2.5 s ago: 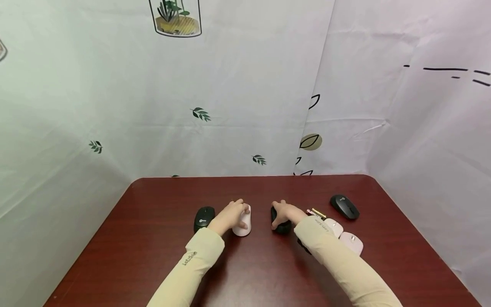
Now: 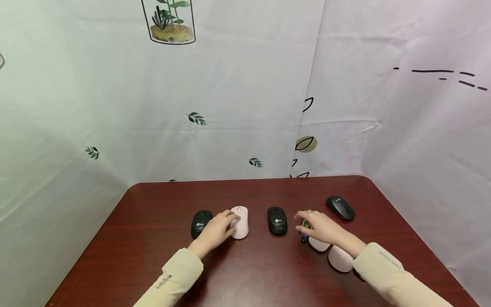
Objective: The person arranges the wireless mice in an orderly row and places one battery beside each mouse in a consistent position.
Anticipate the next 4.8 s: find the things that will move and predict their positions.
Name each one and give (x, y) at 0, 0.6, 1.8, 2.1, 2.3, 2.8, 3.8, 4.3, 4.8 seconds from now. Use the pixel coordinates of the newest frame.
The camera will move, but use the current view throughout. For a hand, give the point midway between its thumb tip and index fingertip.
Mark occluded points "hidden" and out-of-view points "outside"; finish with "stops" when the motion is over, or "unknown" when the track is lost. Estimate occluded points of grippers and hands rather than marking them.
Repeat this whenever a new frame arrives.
rounded pale pink mouse: (341, 256) (341, 256) (339, 251) (339, 250) (338, 249) (335, 248) (315, 240) (274, 265) (246, 268)
left hand: (233, 227) (216, 225) (202, 224) (201, 227) stops
right hand: (293, 228) (319, 237) unknown

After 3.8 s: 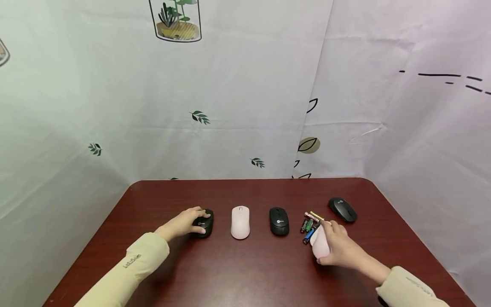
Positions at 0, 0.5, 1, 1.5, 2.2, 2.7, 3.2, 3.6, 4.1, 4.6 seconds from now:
rounded pale pink mouse: (322, 244) (282, 265) (256, 269) (225, 276) (198, 271) (191, 274) stops
right hand: (318, 245) (275, 266) (246, 275) (214, 284) (188, 278) (181, 284) (180, 286) (179, 285) (179, 284) (177, 281)

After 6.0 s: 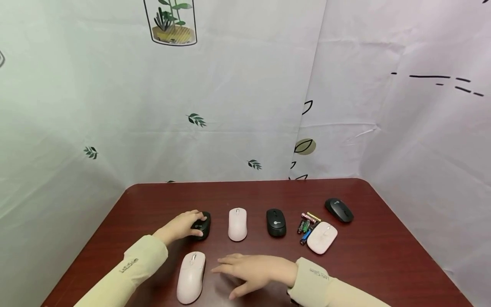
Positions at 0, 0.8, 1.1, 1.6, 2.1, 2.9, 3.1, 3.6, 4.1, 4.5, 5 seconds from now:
left hand: (199, 231) (199, 231) (199, 234) (196, 242) (197, 260) (195, 281) (192, 286) stops
right hand: (216, 289) (253, 248) (271, 234) (296, 224) (320, 219) (338, 209) (341, 208) (337, 208) (336, 210) (336, 210) (344, 212)

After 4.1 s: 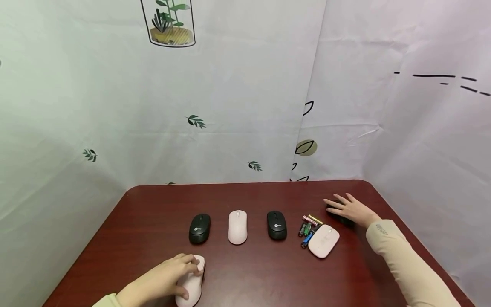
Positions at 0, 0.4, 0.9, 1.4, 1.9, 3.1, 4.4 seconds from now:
black wireless mouse: (341, 214) (343, 213) (348, 214) (348, 204) (345, 193) (295, 201) (253, 236)
right hand: (338, 212) (338, 212) (346, 214) (345, 201) (341, 188) (285, 191) (238, 225)

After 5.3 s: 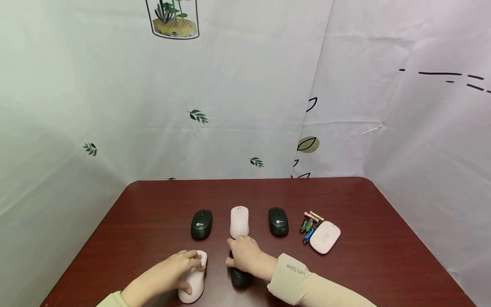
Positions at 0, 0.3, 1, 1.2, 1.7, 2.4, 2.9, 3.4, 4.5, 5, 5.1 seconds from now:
left hand: (193, 289) (192, 289) (193, 290) (192, 289) (192, 289) (190, 289) (191, 287) (204, 275) (238, 285) stops
right hand: (226, 258) (225, 263) (225, 260) (224, 261) (231, 258) (294, 227) (316, 219) (323, 223) (323, 223) (319, 226) (319, 226)

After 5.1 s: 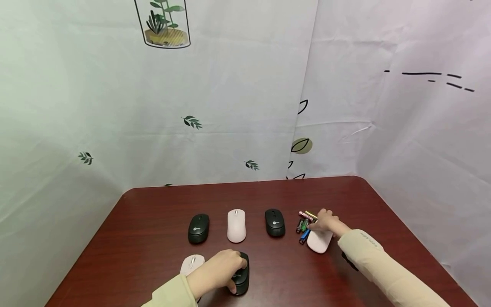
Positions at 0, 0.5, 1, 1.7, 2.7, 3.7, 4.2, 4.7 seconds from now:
flat pale pink mouse: (320, 237) (321, 237) (322, 237) (311, 238) (291, 255) (285, 266) stops
right hand: (315, 225) (314, 226) (315, 226) (304, 227) (278, 246) (270, 254) stops

